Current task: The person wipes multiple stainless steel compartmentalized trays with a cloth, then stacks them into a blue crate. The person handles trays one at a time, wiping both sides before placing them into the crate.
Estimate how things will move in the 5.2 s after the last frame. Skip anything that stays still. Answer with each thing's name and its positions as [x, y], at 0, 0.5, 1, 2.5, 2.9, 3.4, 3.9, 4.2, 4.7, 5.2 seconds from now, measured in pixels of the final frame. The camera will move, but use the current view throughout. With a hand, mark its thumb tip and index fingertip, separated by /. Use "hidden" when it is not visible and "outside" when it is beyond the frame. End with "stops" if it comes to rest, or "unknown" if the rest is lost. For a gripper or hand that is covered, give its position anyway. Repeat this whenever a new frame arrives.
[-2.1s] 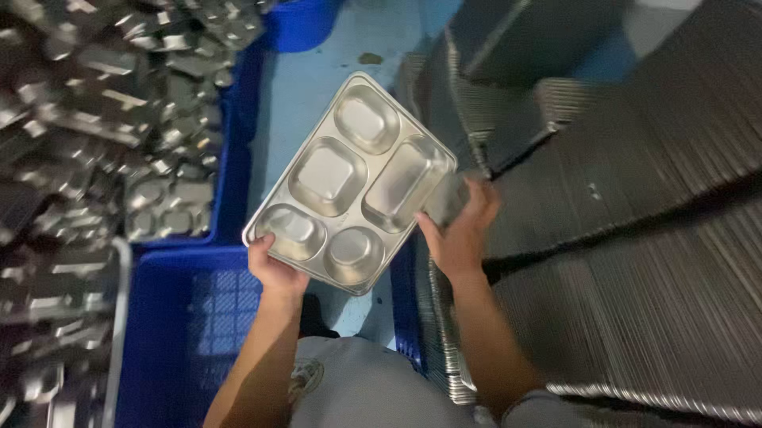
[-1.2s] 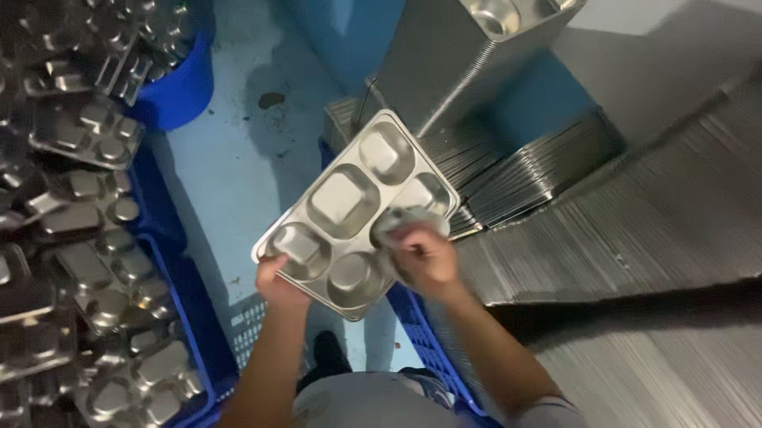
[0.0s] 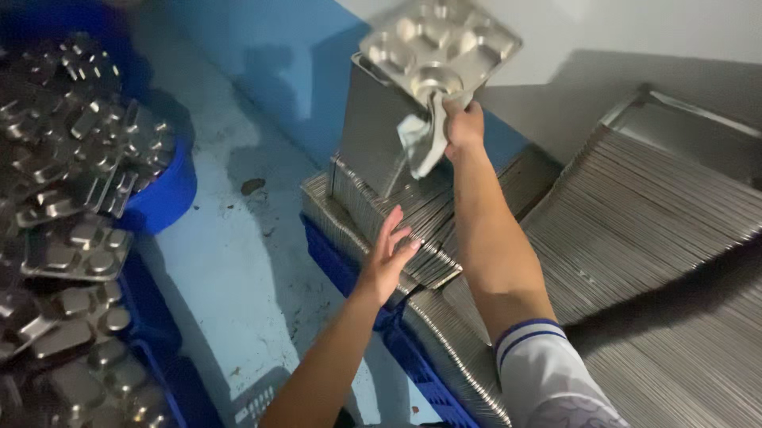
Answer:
stainless steel compartment tray: [441, 45] [483, 60] [471, 46] [371, 149] hidden hidden hidden hidden hidden hidden
white wiping cloth: [424, 137] [464, 149] [435, 144] outside outside outside outside outside outside outside
left hand: [416, 244]/[398, 207] [408, 249]/[400, 225] [418, 209]/[404, 178] outside outside outside outside outside outside outside
right hand: [451, 95]/[455, 91] [476, 99]/[488, 86] [434, 118]/[457, 70] [312, 387]/[306, 389] outside outside outside outside outside outside

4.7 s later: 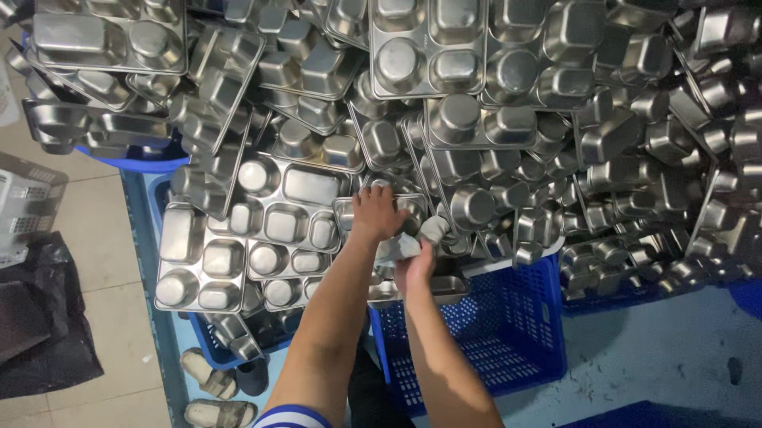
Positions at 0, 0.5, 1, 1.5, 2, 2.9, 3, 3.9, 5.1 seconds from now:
white wiping cloth: [417, 240] [422, 247] [353, 271] [267, 397] [322, 360] [473, 409] [460, 415] outside outside
stainless steel compartment tray: [381, 220] [355, 276] [301, 323] outside outside outside outside outside outside
left hand: [406, 213]/[386, 188] [406, 241]/[391, 249] [329, 356]/[325, 349] outside outside outside outside outside outside
right hand: [424, 239]/[412, 232] [416, 252]/[400, 231] [352, 296]/[348, 275] outside/[255, 394] [319, 373]/[315, 343] outside/[468, 369] outside/[455, 392] outside outside

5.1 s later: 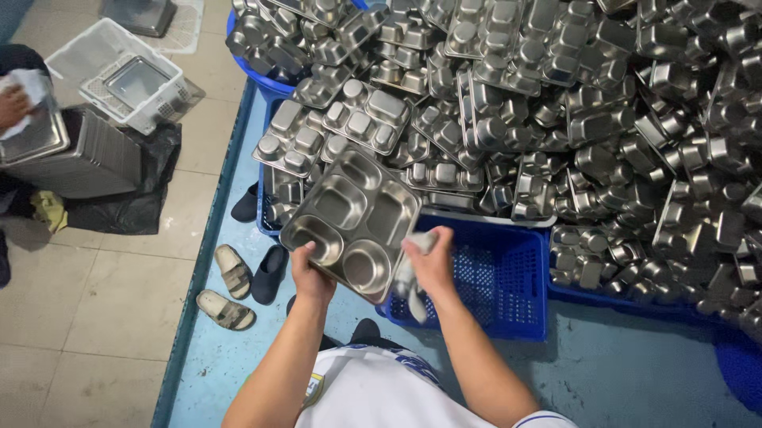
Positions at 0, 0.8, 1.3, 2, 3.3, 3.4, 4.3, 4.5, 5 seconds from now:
white wiping cloth: [412, 271] [422, 228] [443, 190] [388, 249] [563, 379] [556, 382] outside outside outside
stainless steel compartment tray: [351, 224] [362, 234] [386, 254] [393, 268] [435, 303] [454, 330] outside outside outside
left hand: [309, 246]/[312, 229] [316, 257]/[328, 222] [344, 278]/[351, 228] [348, 272]/[358, 235] [387, 240]/[409, 244] [417, 261]/[437, 264] outside outside outside
right hand: [403, 243]/[427, 230] [418, 236]/[434, 216] [418, 228]/[433, 209] [372, 260]/[380, 245] [597, 403]/[593, 380] [567, 378]/[570, 376] outside outside outside

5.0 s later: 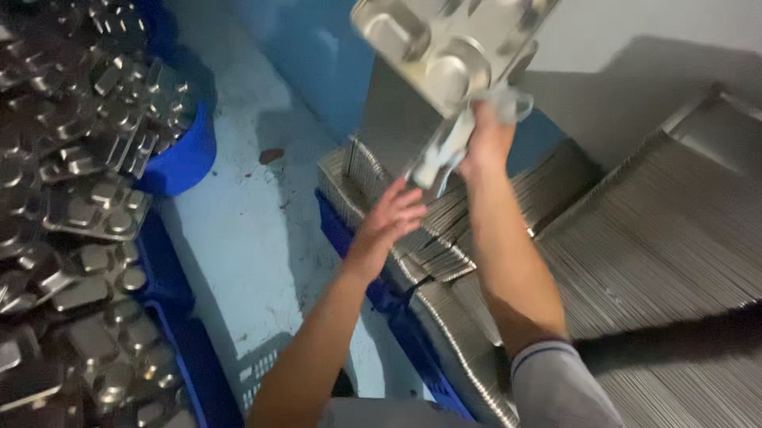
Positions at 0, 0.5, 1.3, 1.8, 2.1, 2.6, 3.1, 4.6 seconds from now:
white wiping cloth: [464, 137] [447, 178] [177, 419] outside outside outside outside outside
stainless steel compartment tray: [452, 42] [466, 26] hidden hidden hidden hidden hidden hidden
left hand: [401, 220]/[401, 182] [365, 202]/[370, 191] outside outside outside outside outside outside
right hand: [479, 103]/[483, 92] [457, 158]/[458, 149] [199, 379]/[193, 368] outside outside outside outside outside

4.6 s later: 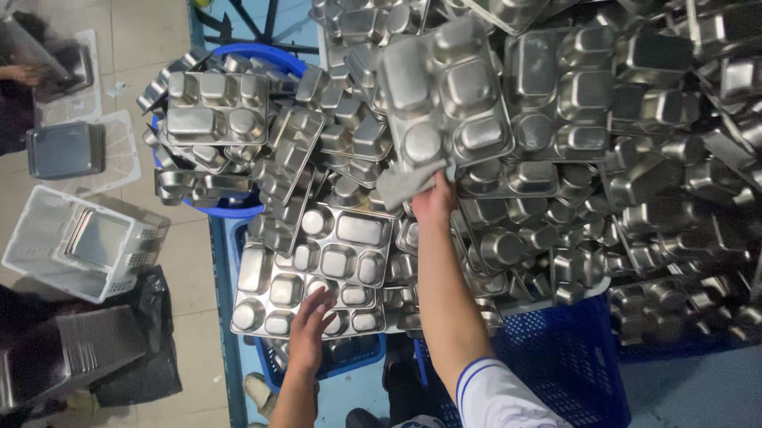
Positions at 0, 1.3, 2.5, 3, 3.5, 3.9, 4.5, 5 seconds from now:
white wiping cloth: [411, 183] outside outside outside outside outside outside outside
stainless steel compartment tray: [444, 97] outside outside outside outside outside outside [628, 392]
left hand: [322, 307]/[323, 289] outside outside outside outside outside [521, 363]/[523, 354] [490, 344]/[493, 329]
right hand: [441, 168]/[436, 158] outside outside outside outside outside outside/[529, 425] outside

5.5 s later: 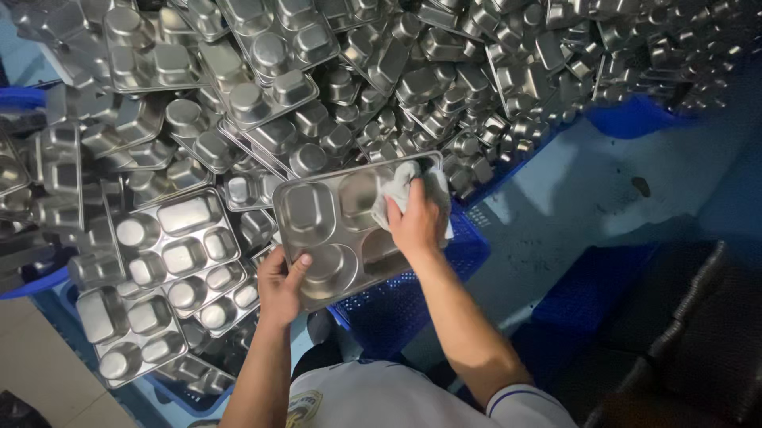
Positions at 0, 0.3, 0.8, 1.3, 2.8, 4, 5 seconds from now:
white wiping cloth: [411, 197] [379, 216] [347, 254] [351, 247] [684, 339] outside [606, 255]
stainless steel compartment tray: [361, 228] [368, 239] [320, 222] [326, 217] outside outside hidden
left hand: [308, 260]/[307, 251] [321, 262]/[320, 256] [279, 253]/[277, 243] [272, 243]/[273, 238] [706, 381]/[723, 333] outside [583, 259]/[584, 238]
right hand: [387, 195]/[406, 175] [361, 218]/[365, 211] [358, 245]/[355, 235] [321, 255]/[341, 232] [726, 349]/[729, 342] outside [638, 258]/[633, 223]

